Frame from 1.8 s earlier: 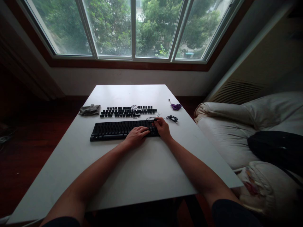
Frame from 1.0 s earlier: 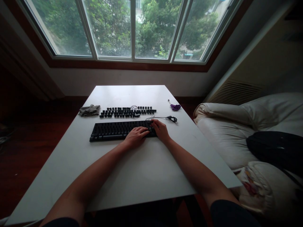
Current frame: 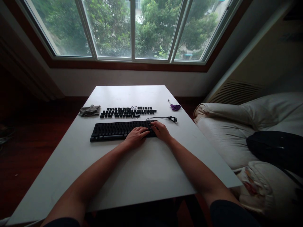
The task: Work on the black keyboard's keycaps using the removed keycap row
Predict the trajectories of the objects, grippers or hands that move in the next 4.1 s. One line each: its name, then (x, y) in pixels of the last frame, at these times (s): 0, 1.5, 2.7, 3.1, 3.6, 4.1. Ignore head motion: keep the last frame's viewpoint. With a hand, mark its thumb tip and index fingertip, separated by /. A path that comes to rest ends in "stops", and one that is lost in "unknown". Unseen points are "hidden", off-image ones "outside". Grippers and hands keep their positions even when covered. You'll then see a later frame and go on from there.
left hand: (145, 138)/(150, 132) (145, 138)/(150, 132) (145, 133)/(145, 130) (144, 134)/(145, 131) (144, 134)/(146, 131) (144, 133)/(146, 127)
right hand: (152, 126)/(150, 125) (157, 121)/(156, 120) (149, 128)/(149, 127) (149, 127)/(148, 127) (149, 127)/(149, 127) (149, 127)/(151, 128)

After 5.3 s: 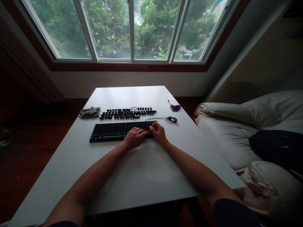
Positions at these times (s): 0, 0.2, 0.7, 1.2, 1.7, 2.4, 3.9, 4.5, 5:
red and metal keycap puller: (149, 128) (149, 128) (149, 128) (150, 128) (162, 121) (162, 122) (162, 123) (159, 123) (155, 122)
black keycap: hidden hidden hidden hidden (143, 128) (141, 116) (143, 115) hidden hidden
left hand: (145, 136)/(148, 135) (145, 136)/(149, 134) (146, 137)/(148, 135) (146, 136)/(147, 133) (143, 133)/(144, 130) (143, 118)/(143, 116) (144, 117)/(144, 115) (151, 128)/(151, 128) (152, 132)/(151, 130)
right hand: (150, 126)/(153, 129) (150, 127)/(153, 129) (150, 127)/(152, 129) (150, 126)/(153, 129) (162, 119)/(163, 123) (162, 120)/(163, 123) (163, 120)/(163, 123) (161, 120)/(159, 121) (157, 122)/(154, 121)

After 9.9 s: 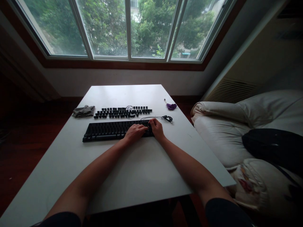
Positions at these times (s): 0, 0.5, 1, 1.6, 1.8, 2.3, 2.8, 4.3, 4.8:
red and metal keycap puller: (150, 124) (150, 124) (149, 124) (149, 124) (149, 124) (150, 123) (150, 123) (156, 119) (150, 121)
black keycap: hidden hidden hidden (142, 123) (139, 119) (141, 114) (141, 114) hidden hidden
left hand: (145, 132)/(148, 129) (145, 132)/(149, 130) (146, 133)/(149, 131) (143, 126)/(145, 124) (140, 121)/(141, 119) (141, 116)/(142, 114) (141, 116)/(141, 114) (149, 134)/(148, 129) (148, 134)/(148, 130)
right hand: (151, 120)/(150, 123) (151, 120)/(150, 124) (151, 119)/(149, 124) (151, 120)/(150, 124) (151, 120)/(150, 124) (151, 120)/(150, 124) (151, 120)/(150, 124) (155, 117)/(155, 119) (150, 120)/(149, 122)

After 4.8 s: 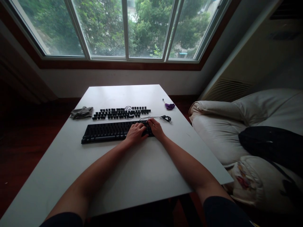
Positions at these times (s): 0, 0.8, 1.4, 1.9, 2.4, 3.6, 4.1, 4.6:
red and metal keycap puller: (149, 122) (154, 120) (156, 120) (152, 122) (156, 121) (149, 126) stops
left hand: (147, 135)/(147, 130) (147, 135)/(146, 130) (147, 135)/(147, 130) (147, 135)/(146, 130) (147, 135)/(146, 130) (146, 131)/(146, 128) stops
right hand: (149, 121)/(148, 123) (155, 121)/(152, 122) (157, 119)/(155, 121) (153, 120)/(151, 123) (158, 117)/(154, 121) (152, 120)/(150, 123) (154, 119)/(150, 123) (156, 118)/(151, 123)

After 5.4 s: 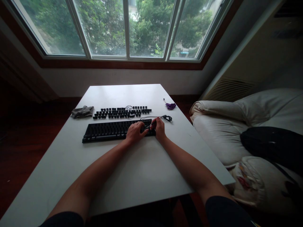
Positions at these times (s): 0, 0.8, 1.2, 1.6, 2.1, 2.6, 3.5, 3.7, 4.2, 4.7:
black keycap: hidden hidden hidden hidden hidden hidden hidden hidden (148, 130) (140, 121)
left hand: (147, 130)/(145, 127) (146, 131)/(149, 126) (145, 130)/(148, 127) (147, 132)/(149, 129) (145, 132)/(149, 128) (147, 132)/(149, 128) (145, 131)/(147, 128) (146, 131)/(147, 130) (148, 132)/(149, 131) (142, 123)/(143, 122)
right hand: (158, 117)/(153, 122) (163, 116)/(157, 121) stops

